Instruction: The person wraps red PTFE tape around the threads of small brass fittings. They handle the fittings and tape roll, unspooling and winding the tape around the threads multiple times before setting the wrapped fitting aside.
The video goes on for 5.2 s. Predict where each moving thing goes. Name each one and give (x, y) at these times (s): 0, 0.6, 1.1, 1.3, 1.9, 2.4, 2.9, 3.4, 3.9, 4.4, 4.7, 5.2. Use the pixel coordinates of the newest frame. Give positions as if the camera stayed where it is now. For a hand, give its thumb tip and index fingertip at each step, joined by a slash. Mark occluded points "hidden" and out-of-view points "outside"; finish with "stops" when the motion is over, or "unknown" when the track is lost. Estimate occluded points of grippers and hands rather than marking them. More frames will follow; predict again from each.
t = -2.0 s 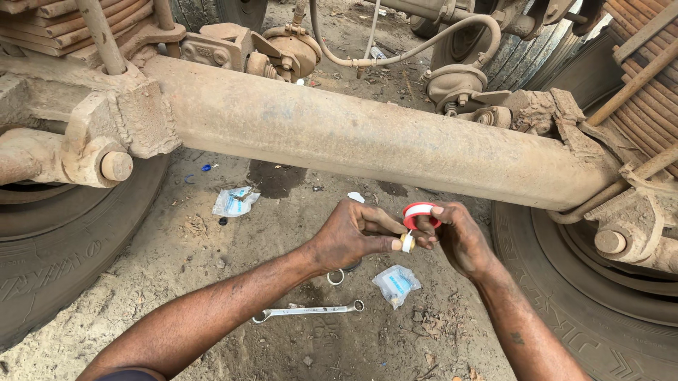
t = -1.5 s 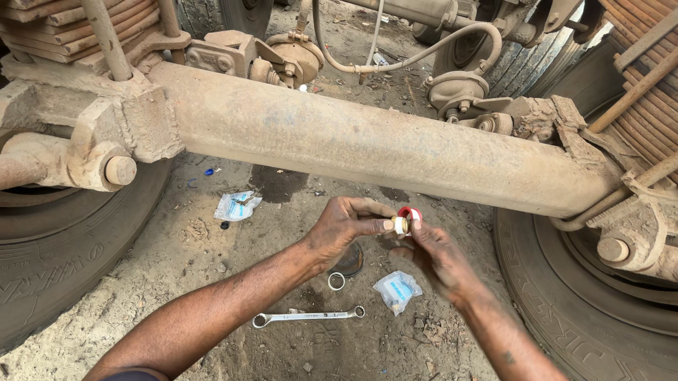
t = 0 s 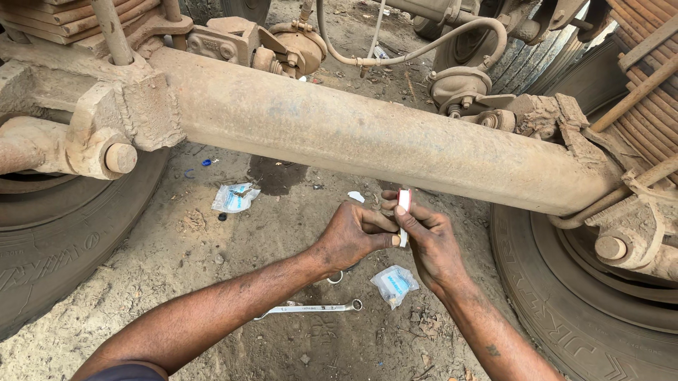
red PTFE tape roll: (405, 200) (405, 214) (397, 216) (392, 228) (378, 250) (420, 192) (411, 208) (409, 209) (393, 226) (387, 227) (415, 191) (411, 200)
brass fitting with white tape: (400, 239) (398, 227) (393, 218) (390, 213) (379, 213) (396, 253) (402, 239) (400, 227) (391, 206) (377, 200) (393, 232) (404, 241)
left hand: (398, 243)/(399, 235) (392, 231)/(397, 218) (388, 221)/(391, 211) (385, 216)/(387, 206) (379, 217)/(376, 207) (388, 254)/(393, 245) (395, 243)/(400, 232) (394, 234)/(398, 219) (386, 213)/(389, 201) (374, 208)/(374, 197) (390, 236)/(393, 227) (401, 248)/(405, 236)
right hand: (402, 212)/(387, 209) (402, 236)/(389, 218) (392, 233)/(379, 238) (386, 238)/(377, 232) (377, 273)/(386, 263) (408, 208)/(402, 210) (419, 206)/(396, 204) (401, 224)/(394, 215) (387, 240)/(378, 229) (375, 250)/(369, 251) (415, 201)/(393, 208) (422, 195)/(399, 192)

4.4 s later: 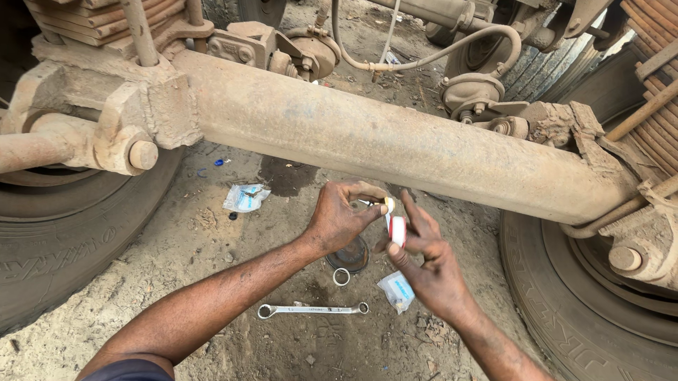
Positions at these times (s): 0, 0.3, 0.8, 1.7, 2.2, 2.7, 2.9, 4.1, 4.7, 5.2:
red PTFE tape roll: (397, 232) (426, 196) (421, 205) (400, 235) (388, 252) (426, 236) (427, 236) (399, 243) (378, 247) (416, 196)
brass fitting with white tape: (387, 204) (403, 236) (414, 246) (404, 219) (384, 208) (406, 249) (410, 253) (391, 223) (384, 214) (407, 247)
left hand: (384, 212)/(384, 201) (399, 241)/(403, 232) (411, 253)/(414, 241) (399, 226)/(401, 212) (381, 215)/(381, 205) (403, 253)/(410, 240) (404, 255)/(409, 243) (381, 219)/(388, 216) (383, 217)/(381, 210) (403, 252)/(405, 242)
right hand: (384, 254)/(378, 255) (426, 206)/(403, 212) (433, 201)/(409, 197) (402, 235)/(393, 229) (386, 266)/(393, 265) (421, 236)/(427, 244) (427, 233)/(428, 246) (412, 253)/(401, 246) (379, 267)/(377, 258) (420, 214)/(401, 227)

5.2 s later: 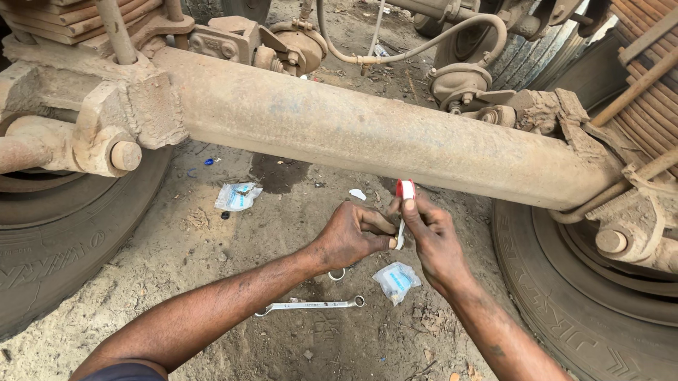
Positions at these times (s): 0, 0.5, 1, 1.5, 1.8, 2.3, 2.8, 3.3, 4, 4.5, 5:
red PTFE tape roll: (406, 190) (407, 200) (405, 214) (389, 232) (378, 244) (392, 255) (392, 251) (395, 255) (398, 245) (397, 235) (387, 240)
brass fitting with white tape: (398, 241) (405, 241) (399, 230) (393, 217) (381, 207) (386, 232) (389, 266) (384, 268) (379, 254) (377, 237) (376, 224)
left hand: (394, 246)/(396, 236) (400, 247)/(402, 235) (394, 236)/(398, 225) (387, 222)/(390, 210) (379, 213)/(379, 203) (380, 240)/(388, 232) (383, 267)/(387, 257) (381, 263)/(387, 256) (371, 247)/(379, 243) (369, 230)/(378, 229) (366, 217)/(374, 216)
right hand: (410, 208)/(392, 221) (413, 205)/(391, 211) (395, 236)/(390, 215) (387, 233)/(378, 227) (371, 251)/(371, 257) (389, 274)/(389, 257) (389, 254)/(399, 266) (387, 262)/(385, 261) (405, 250)/(398, 257) (411, 241)/(394, 247) (394, 249)/(388, 254)

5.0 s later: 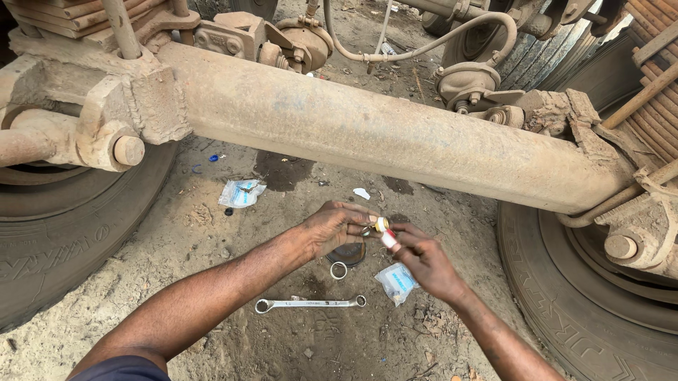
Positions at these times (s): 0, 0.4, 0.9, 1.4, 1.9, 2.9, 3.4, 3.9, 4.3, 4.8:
red PTFE tape roll: (390, 241) (382, 253) (382, 268) (399, 251) (401, 242) (408, 246) (411, 246) (407, 246) (412, 257) (406, 247)
brass fitting with white tape: (379, 224) (376, 214) (381, 233) (380, 255) (381, 247) (387, 252) (391, 257) (388, 264) (409, 300) (410, 278)
left hand: (369, 218)/(377, 217) (367, 210)/(372, 208) (379, 236)/(376, 227) (375, 254)/(380, 247) (374, 243)/(381, 238) (387, 257)/(386, 251) (391, 264)/(388, 259) (386, 268)/(386, 263) (399, 303)/(407, 292) (407, 290)/(417, 268)
right hand: (397, 250)/(390, 255) (377, 262)/(385, 263) (380, 282)/(386, 271) (403, 279)/(397, 262) (405, 256)/(390, 234) (396, 252)/(397, 247) (395, 254)/(399, 248) (394, 259)/(401, 254) (407, 266)/(411, 264) (396, 258)/(398, 254)

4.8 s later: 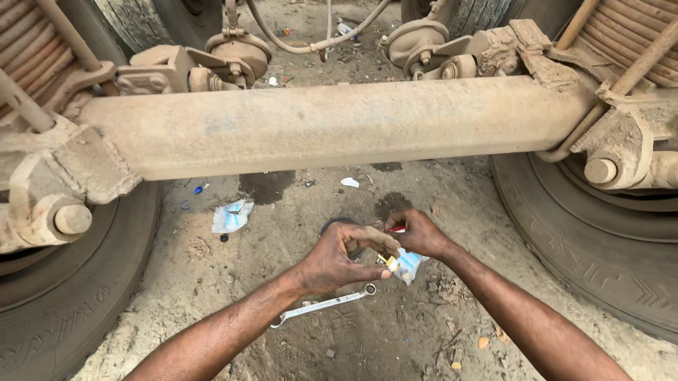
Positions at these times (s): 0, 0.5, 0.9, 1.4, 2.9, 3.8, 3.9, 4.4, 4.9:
brass fitting with white tape: (390, 262) (330, 97) (320, 82) hidden hidden hidden hidden hidden hidden
clear plastic bag with blue print: (407, 265) (407, 265) (407, 265) (407, 265) (373, 268) (366, 267) (366, 267) (377, 265) (378, 263)
left hand: (388, 277)/(396, 251) (328, 99)/(340, 82) (333, 98)/(328, 81) (394, 179)/(388, 179) (383, 284)/(381, 282) (367, 271)/(369, 271) (363, 267)/(369, 273) (365, 278)/(371, 274) (370, 282)/(374, 276)
right hand: (390, 240)/(391, 236) (377, 226)/(381, 229) (376, 228)/(381, 231) (403, 226)/(405, 231) (429, 286)/(425, 289) (395, 290)/(390, 283) (389, 290)/(384, 285) (380, 288)/(379, 287) (383, 280)/(384, 279)

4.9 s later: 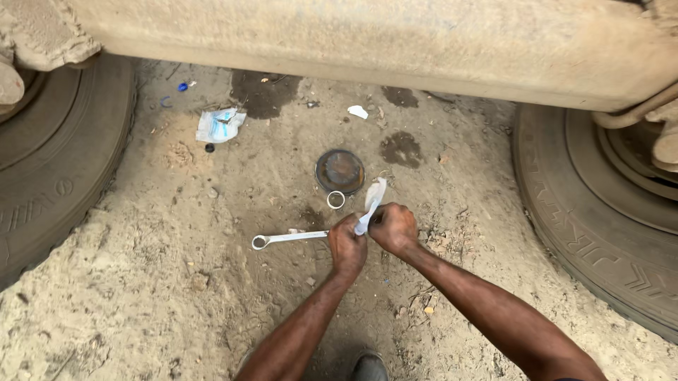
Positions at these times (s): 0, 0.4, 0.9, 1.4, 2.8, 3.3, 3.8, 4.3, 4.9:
clear plastic bag with blue print: (372, 203) (356, 209) (344, 206) (362, 201) (375, 204) (360, 198) (369, 204) (372, 192) (358, 187)
brass fitting with black cap: hidden hidden hidden hidden hidden (370, 223) (370, 226) (368, 219) (373, 197)
left hand: (362, 222)/(367, 216) (348, 216)/(352, 219) (347, 215)/(349, 212) (359, 217)/(359, 211) (365, 221)/(360, 213) (354, 218)/(353, 210) (361, 219)/(367, 222) (360, 208)/(365, 215) (348, 202)/(346, 196)
right hand: (374, 221)/(375, 220) (376, 229)/(379, 231) (388, 245)/(392, 240) (375, 232)/(374, 223) (375, 235)/(374, 230) (369, 229)/(372, 219) (371, 233)/(370, 221) (369, 228)/(368, 213) (374, 206)/(369, 197)

